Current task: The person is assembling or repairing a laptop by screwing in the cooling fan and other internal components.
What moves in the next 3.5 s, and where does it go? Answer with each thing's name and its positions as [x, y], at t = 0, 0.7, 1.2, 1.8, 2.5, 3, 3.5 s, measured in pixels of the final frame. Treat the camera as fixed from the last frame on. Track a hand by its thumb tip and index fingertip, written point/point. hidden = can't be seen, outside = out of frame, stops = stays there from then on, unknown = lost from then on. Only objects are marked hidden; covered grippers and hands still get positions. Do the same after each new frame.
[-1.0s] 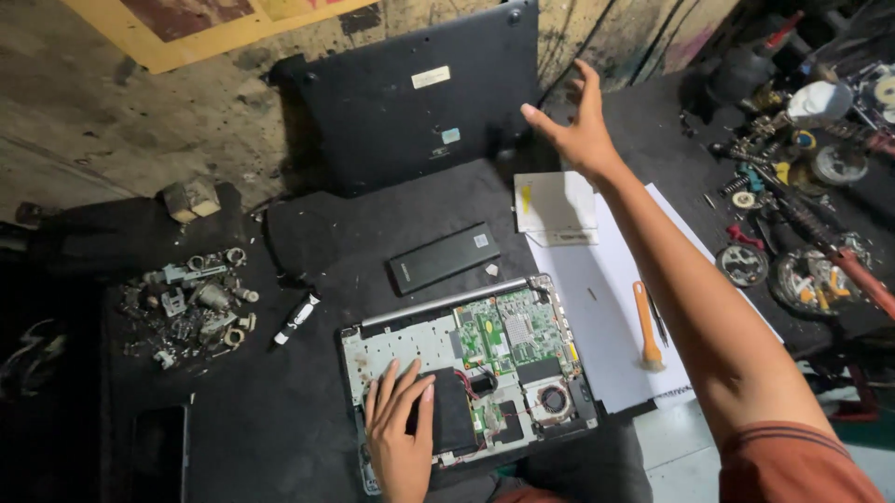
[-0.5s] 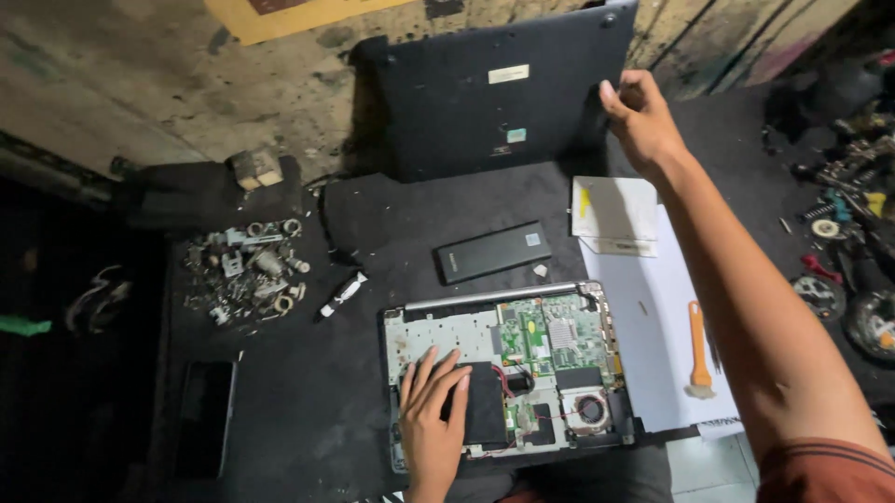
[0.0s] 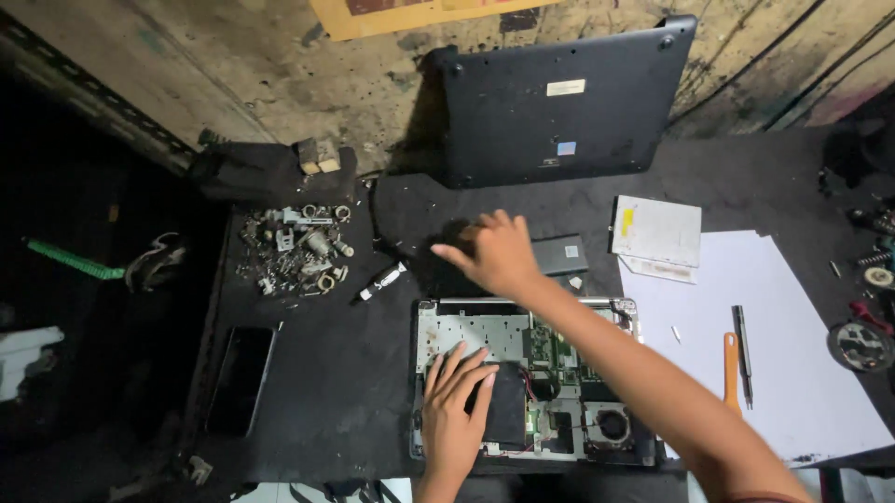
thin black antenna wire: hidden [555, 317] [519, 344] [511, 343] stops
right hand: [432, 251]/[460, 247] [722, 343]/[681, 339] [610, 397]/[607, 389] [588, 395]/[586, 387] stops

